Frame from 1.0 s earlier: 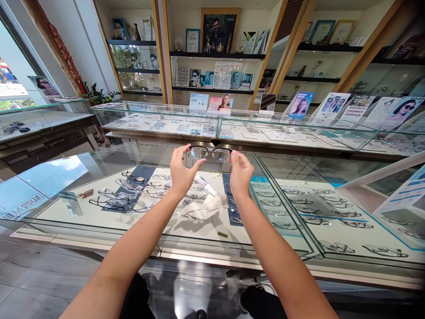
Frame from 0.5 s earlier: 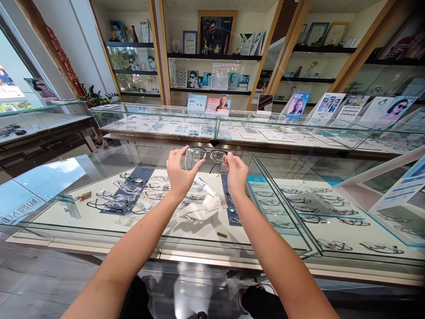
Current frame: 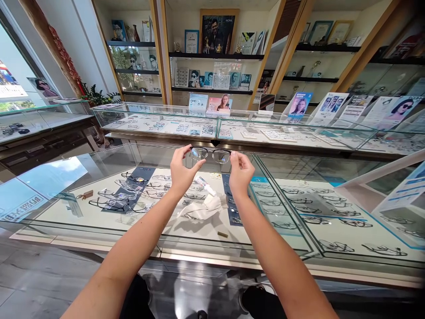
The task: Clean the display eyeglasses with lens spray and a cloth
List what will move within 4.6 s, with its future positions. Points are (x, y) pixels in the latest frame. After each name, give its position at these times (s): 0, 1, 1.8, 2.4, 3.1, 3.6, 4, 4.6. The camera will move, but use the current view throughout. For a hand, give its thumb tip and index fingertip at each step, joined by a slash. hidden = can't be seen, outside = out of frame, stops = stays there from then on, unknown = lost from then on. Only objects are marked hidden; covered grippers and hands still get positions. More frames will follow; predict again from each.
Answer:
black-framed eyeglasses: (211, 155) (209, 155) (209, 155) (207, 157) (208, 164) (208, 164) (206, 155) (208, 153)
left hand: (205, 159)/(192, 146) (204, 159)/(192, 145) (204, 159)/(191, 146) (201, 159)/(190, 144) (208, 169)/(203, 149) (205, 161)/(196, 146) (212, 164)/(210, 168) (199, 160)/(200, 162)
right hand: (234, 153)/(229, 154) (232, 152)/(227, 153) (232, 152)/(223, 154) (226, 156)/(220, 157) (214, 164)/(214, 166) (211, 162)/(212, 165) (210, 164)/(209, 166) (231, 167)/(229, 165)

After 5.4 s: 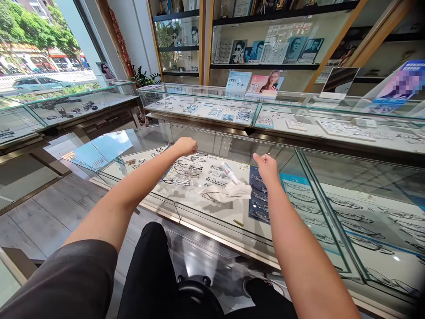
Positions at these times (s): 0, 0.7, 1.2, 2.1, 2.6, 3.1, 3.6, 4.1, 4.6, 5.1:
black-framed eyeglasses: (197, 149) (157, 156) (151, 163) (236, 143) (236, 147) (237, 146) (235, 147) (239, 148) (240, 146) (236, 146)
left hand: (192, 153)/(194, 153) (147, 162)/(154, 162) (143, 169)/(145, 171) (240, 145)/(232, 147) (237, 149)/(230, 151) (237, 149)/(233, 150) (236, 149)/(233, 152) (238, 154)/(234, 156) (235, 150)/(231, 152) (231, 145)/(227, 147)
right hand: (252, 154)/(263, 163) (261, 148)/(267, 163) unknown

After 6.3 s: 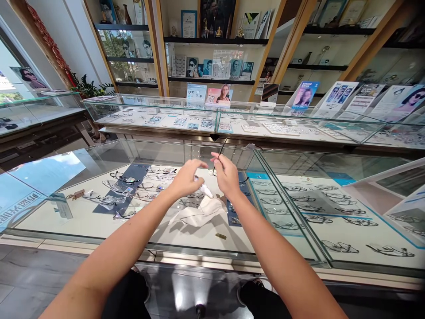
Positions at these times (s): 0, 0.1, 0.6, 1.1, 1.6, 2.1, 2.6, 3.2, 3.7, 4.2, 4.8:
black-framed eyeglasses: (220, 157) (222, 157) (225, 156) (210, 159) (202, 164) (209, 160) (213, 158) (217, 156) (218, 156) (219, 155) (223, 153)
small white spray bottle: (205, 189) (206, 190) (201, 164) (185, 165) (188, 161) (186, 164) (193, 168) (191, 165) (190, 167) stops
left hand: (202, 180)/(208, 169) (202, 191)/(209, 183) (205, 165)/(206, 167) (181, 144)/(191, 166) (193, 153)/(192, 163) (197, 157)/(193, 164) (203, 162)/(199, 169) (193, 168)/(194, 165) (191, 172)/(191, 165) (193, 167)/(188, 154) (205, 211)/(202, 205)
right hand: (216, 160)/(209, 155) (220, 159)/(212, 155) (223, 157)/(215, 158) (211, 163)/(202, 168) (203, 170)/(196, 176) (210, 163)/(202, 167) (214, 159)/(204, 161) (218, 157)/(210, 157) (218, 157)/(210, 158) (219, 156)/(211, 156) (223, 155)/(215, 154)

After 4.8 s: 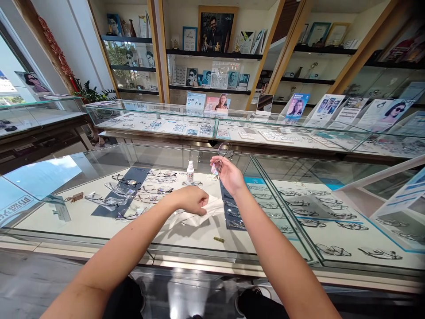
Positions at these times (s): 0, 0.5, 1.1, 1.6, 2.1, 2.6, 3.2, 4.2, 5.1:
black-framed eyeglasses: (221, 158) (223, 156) (219, 158) (213, 160) (210, 163) (209, 164) (210, 163) (207, 164) (206, 168)
cream cleaning cloth: (205, 209) (205, 185) (198, 181) (197, 185) (199, 184) (205, 183) (202, 180) (196, 187) (193, 185)
left hand: (203, 213)/(201, 207) (212, 185)/(207, 184) (205, 163)/(206, 168) (208, 165)/(210, 172) (210, 172)/(211, 175) (214, 179)/(213, 179) (214, 175)/(214, 167) (202, 159)/(206, 168) (204, 163)/(203, 166)
right hand: (221, 159)/(214, 159) (224, 157)/(218, 157) (221, 159)/(213, 158) (215, 163)/(205, 161) (211, 165)/(203, 163) (211, 166)/(202, 164) (211, 165)/(212, 169) (214, 166)/(216, 170) (210, 173)/(211, 177)

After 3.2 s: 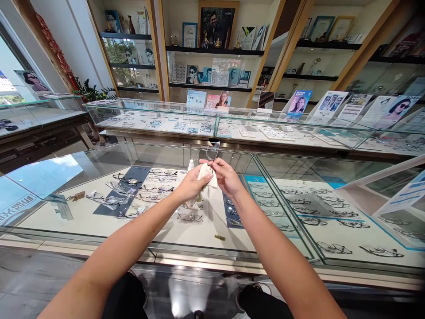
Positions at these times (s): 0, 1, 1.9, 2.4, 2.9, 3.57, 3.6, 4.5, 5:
black-framed eyeglasses: (211, 161) (208, 163) (206, 166) stops
cream cleaning cloth: (203, 179) (197, 186) (194, 183) (196, 180) (195, 180) (196, 179) (196, 179) (194, 190) (196, 182)
left hand: (215, 173)/(215, 166) (203, 158)/(206, 166) (204, 161)/(204, 165) (211, 169)/(205, 163) (209, 166)/(204, 168) (204, 163)/(203, 163) (204, 164)/(203, 163) (203, 159)/(197, 170) (211, 172)/(203, 165)
right hand: (212, 164)/(212, 167) (215, 164)/(217, 169) (211, 171)/(212, 176) (210, 170)/(210, 175) (206, 176)/(205, 180) (210, 170)/(212, 174) (210, 170)/(212, 174) (205, 175)/(206, 179) (207, 175)/(208, 178)

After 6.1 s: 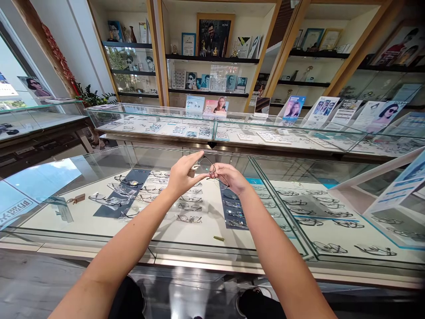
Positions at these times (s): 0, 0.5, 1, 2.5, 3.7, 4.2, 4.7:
black-framed eyeglasses: (209, 166) (210, 166) (203, 155) (208, 154) stops
cream cleaning cloth: (195, 167) (194, 169) (178, 160) (183, 164) stops
left hand: (210, 176)/(205, 154) (211, 174)/(205, 154) (198, 158)/(182, 144) (198, 160)/(185, 147) (200, 161)/(188, 149) stops
right hand: (214, 172)/(218, 176) (217, 168)/(218, 174) (212, 167)/(226, 154) (221, 165)/(231, 149) (223, 167)/(236, 149) stops

